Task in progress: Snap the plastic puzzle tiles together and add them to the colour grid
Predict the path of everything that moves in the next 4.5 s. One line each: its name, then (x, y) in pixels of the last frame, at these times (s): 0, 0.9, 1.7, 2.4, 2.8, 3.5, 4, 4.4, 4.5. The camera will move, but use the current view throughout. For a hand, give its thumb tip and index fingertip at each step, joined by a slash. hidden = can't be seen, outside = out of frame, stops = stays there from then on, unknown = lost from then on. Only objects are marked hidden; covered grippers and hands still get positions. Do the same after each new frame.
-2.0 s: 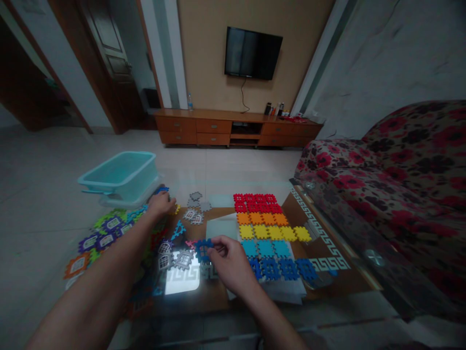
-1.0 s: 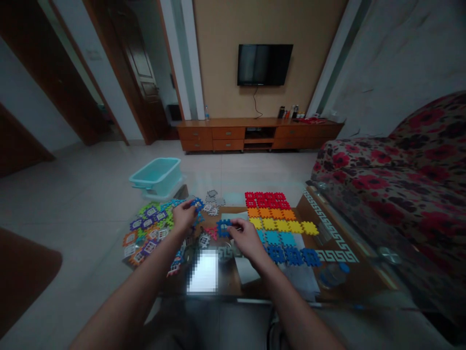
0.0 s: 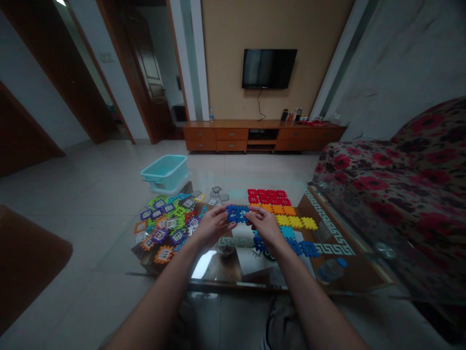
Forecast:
blue puzzle tile: (243, 213) (240, 218) (238, 221) (237, 222) (237, 225) (236, 229) stops
blue puzzle tile: (232, 214) (237, 217) (235, 219) (236, 220) (236, 225) (235, 229) stops
left hand: (231, 213)/(231, 206) (238, 221)/(237, 212) (238, 224)/(233, 216) (238, 227)/(234, 218) (237, 217)/(238, 224) (239, 222)/(237, 229) stops
right hand: (245, 213)/(246, 209) (241, 218)/(241, 213) (235, 234)/(234, 211) (236, 235)/(232, 215) (235, 234)/(233, 214) (231, 236)/(231, 216) stops

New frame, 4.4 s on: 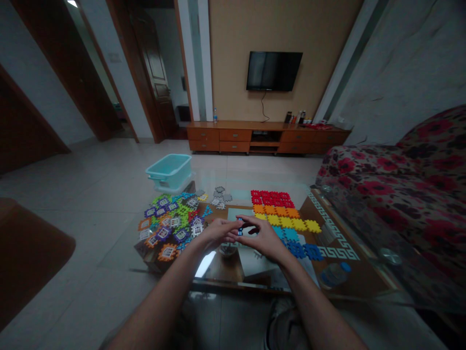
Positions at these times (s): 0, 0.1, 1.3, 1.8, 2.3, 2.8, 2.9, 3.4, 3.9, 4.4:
blue puzzle tile: (240, 230) (240, 230) (236, 215) (236, 215) (237, 215) (237, 215) (236, 214) (238, 212) (246, 218) (314, 232)
blue puzzle tile: (239, 230) (239, 230) (234, 214) (235, 213) (235, 213) (235, 213) (235, 213) (236, 210) (244, 216) (313, 230)
left hand: (242, 223)/(239, 231) (242, 223)/(239, 231) (237, 211)/(236, 211) (237, 211)/(235, 209) (237, 210)/(235, 209) (237, 210)/(235, 209) (237, 210)/(235, 210) (234, 206)/(236, 211) (222, 201)/(231, 208) (221, 201)/(231, 207)
right hand: (236, 237)/(235, 218) (236, 237)/(235, 217) (238, 223)/(237, 223) (238, 222)/(237, 223) (238, 222)/(237, 222) (238, 221)/(238, 222) (239, 221)/(237, 222) (241, 220)/(239, 222) (248, 226)/(250, 226) (315, 243)/(321, 243)

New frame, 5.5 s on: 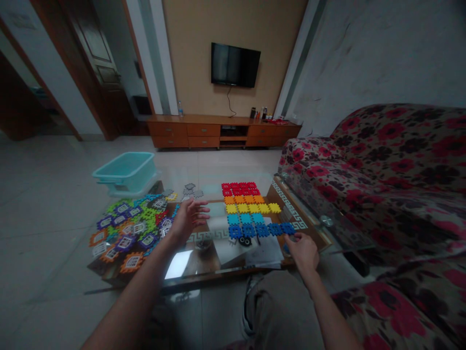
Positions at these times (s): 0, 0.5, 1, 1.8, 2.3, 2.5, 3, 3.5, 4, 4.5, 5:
left hand: (194, 198)/(206, 204) (194, 199)/(206, 204) (194, 199)/(207, 205) (196, 198)/(208, 205) (211, 219)/(208, 213) (211, 234)/(209, 223) (196, 242)/(196, 231) (198, 262)/(199, 250) (199, 265)/(199, 250) (189, 253)/(190, 233) (164, 241)/(159, 226)
right hand: (288, 234)/(295, 236) (288, 235)/(295, 237) (287, 235)/(295, 237) (287, 235)/(295, 237) (288, 230)/(296, 233) (272, 218)/(274, 217) (201, 255)/(204, 252) (207, 265)/(210, 264) (212, 280)/(212, 261) (212, 279)/(211, 260) (208, 277)/(207, 264)

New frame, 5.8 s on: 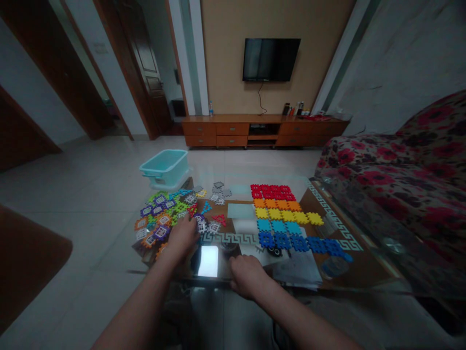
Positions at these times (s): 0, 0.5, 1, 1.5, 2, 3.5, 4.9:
grey puzzle tile: (200, 224) (209, 229) (219, 235) (226, 236) (223, 237) (221, 220) (228, 223)
grey puzzle tile: (213, 228) (213, 228) (232, 239) (231, 239) (237, 236) (238, 228) (240, 223)
left hand: (196, 232)/(196, 225) (201, 229)/(206, 220) (222, 238)/(227, 236) (229, 240)/(232, 233) (228, 234)/(230, 227) (222, 230)/(222, 208) (231, 224)/(230, 218)
right hand: (235, 282)/(233, 269) (234, 284)/(234, 270) (238, 246)/(239, 243) (233, 241)/(235, 243) (240, 237)/(242, 242) (240, 228)/(241, 231) (241, 223)/(244, 229)

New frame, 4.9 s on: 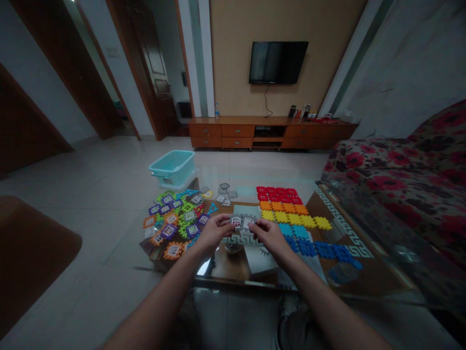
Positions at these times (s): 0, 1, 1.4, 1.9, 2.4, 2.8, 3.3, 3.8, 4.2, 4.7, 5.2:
grey puzzle tile: (236, 224) (242, 225) (241, 226) (241, 228) (242, 231) (242, 232) (240, 237) stops
grey puzzle tile: (248, 225) (246, 226) (243, 226) (243, 228) (244, 231) (244, 232) (242, 237) stops
left hand: (239, 225)/(237, 219) (244, 237)/(242, 222) (244, 234)/(239, 220) (244, 236)/(238, 225) (245, 238)/(242, 229) (244, 236)/(243, 230) (241, 228)/(241, 232) stops
right hand: (249, 224)/(251, 230) (246, 228)/(245, 220) (244, 230)/(244, 223) (245, 242)/(239, 222) (246, 243)/(239, 224) (246, 245)/(239, 226) stops

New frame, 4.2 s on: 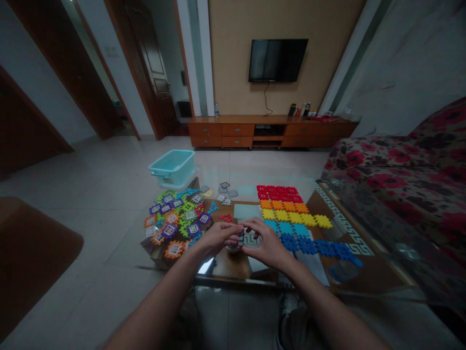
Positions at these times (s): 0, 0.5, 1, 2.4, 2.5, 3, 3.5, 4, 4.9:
grey puzzle tile: (240, 237) (240, 237) (239, 236) (237, 222) stops
grey puzzle tile: (242, 237) (241, 237) (241, 236) (238, 224) stops
left hand: (243, 228)/(243, 232) (243, 227)/(242, 232) (243, 225)/(242, 231) (235, 216)/(236, 214) (235, 216)/(236, 214) (236, 216)/(236, 214) (235, 214)/(236, 213) (231, 211)/(235, 212) (235, 214)/(234, 210)
right hand: (244, 246)/(237, 226) (244, 246)/(238, 228) (243, 246)/(238, 227) (238, 231)/(239, 230) stops

